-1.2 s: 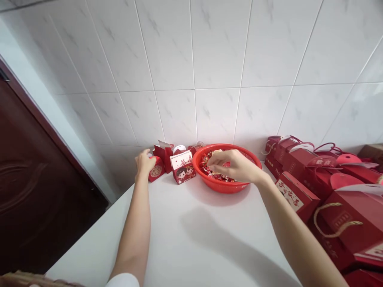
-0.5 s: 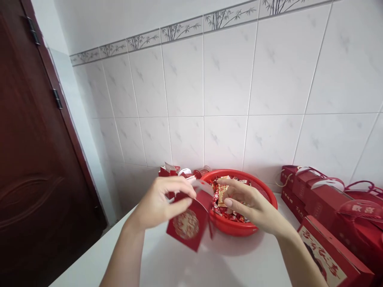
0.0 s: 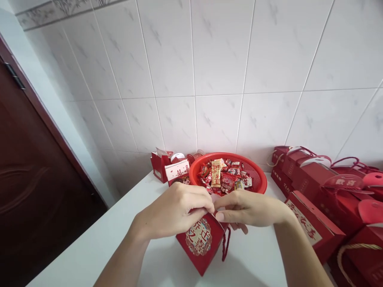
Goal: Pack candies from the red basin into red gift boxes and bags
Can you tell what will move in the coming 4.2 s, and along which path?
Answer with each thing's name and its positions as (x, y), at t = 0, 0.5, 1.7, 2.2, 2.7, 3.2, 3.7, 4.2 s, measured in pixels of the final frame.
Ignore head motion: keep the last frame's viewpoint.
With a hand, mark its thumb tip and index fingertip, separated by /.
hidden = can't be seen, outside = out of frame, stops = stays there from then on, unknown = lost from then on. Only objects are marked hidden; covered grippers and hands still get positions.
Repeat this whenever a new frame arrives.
small red gift box with round gold emblem: (202, 238) (207, 243) (215, 229) (220, 230) stops
left hand: (208, 206)/(214, 219) (201, 223)/(208, 244) (201, 243)/(192, 221) (205, 253)/(194, 229) unknown
right hand: (215, 219)/(220, 228) (220, 225)/(234, 229) (231, 232)/(236, 222) (248, 231)/(237, 213) (237, 196)/(239, 200) (234, 177)/(239, 180) (233, 179)/(231, 177) (234, 182)/(231, 175)

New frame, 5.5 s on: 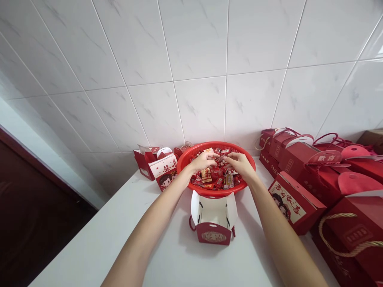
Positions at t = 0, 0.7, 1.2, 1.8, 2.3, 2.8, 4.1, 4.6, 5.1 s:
left hand: (217, 165)/(222, 157) (215, 169)/(218, 173) (212, 172)/(215, 164) (222, 155)/(220, 157) (202, 160)/(203, 160) unknown
right hand: (222, 157)/(224, 160) (226, 151)/(232, 156) (227, 156)/(232, 153) (225, 154)/(230, 156) (232, 148)/(233, 149) (232, 149)/(237, 151) (230, 150)/(235, 152) (231, 150)/(233, 151) (230, 150)/(232, 151)

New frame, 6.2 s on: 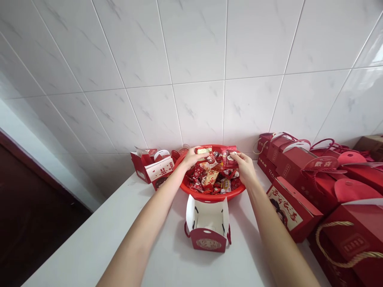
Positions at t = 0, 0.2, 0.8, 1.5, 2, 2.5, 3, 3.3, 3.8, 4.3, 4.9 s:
red snack packet with pale gold label: (203, 151) (204, 151) (206, 155) (200, 151) (215, 184) stops
left hand: (211, 155)/(207, 151) (212, 153)/(208, 151) (213, 153)/(209, 155) (197, 143)/(197, 147) (206, 169)/(202, 173) (199, 188)/(201, 176) (203, 187)/(209, 177) (205, 184)/(215, 171) (210, 180)/(218, 168) (208, 185)/(214, 180) (213, 169)/(214, 165)
right hand: (229, 153)/(232, 157) (229, 153)/(232, 156) (222, 157)/(226, 161) (227, 153)/(231, 158) (229, 153)/(232, 156) (228, 152)/(231, 157) (228, 153)/(231, 157) (228, 153)/(231, 157) (227, 153)/(231, 157) (228, 153)/(231, 157) (225, 155)/(229, 159)

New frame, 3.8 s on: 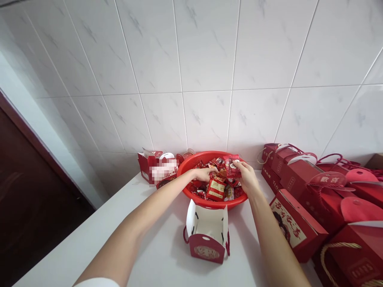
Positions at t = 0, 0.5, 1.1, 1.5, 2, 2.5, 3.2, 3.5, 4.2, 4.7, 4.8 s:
left hand: (212, 186)/(221, 175) (210, 191)/(217, 186) (216, 175)/(217, 171) (214, 168)/(215, 167) (224, 180)/(220, 180) (209, 164)/(211, 166) (221, 164)/(222, 157) (211, 175)/(214, 173) (199, 191)/(205, 191) (198, 195)/(211, 186) (197, 194)/(211, 186)

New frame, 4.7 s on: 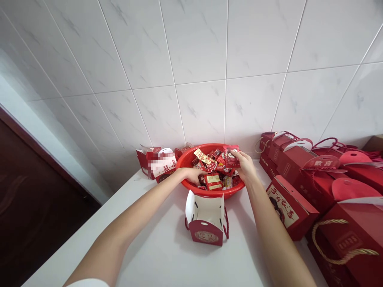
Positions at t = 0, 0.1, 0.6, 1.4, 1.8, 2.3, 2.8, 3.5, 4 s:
left hand: (197, 187)/(209, 177) (196, 186)/(209, 178) (203, 169)/(208, 161) (208, 164)/(205, 161) (196, 162)/(200, 159) (191, 185)/(195, 185) (199, 189)/(196, 187) (202, 183)/(210, 174) (203, 170)/(209, 160)

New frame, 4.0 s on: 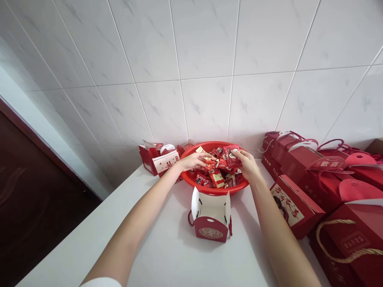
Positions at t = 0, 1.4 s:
handful of red-wrapped candies: (232, 155) (214, 165)
left hand: (208, 168)/(213, 158) (205, 200)/(197, 205)
right hand: (230, 151)/(233, 154) (213, 171)/(214, 165)

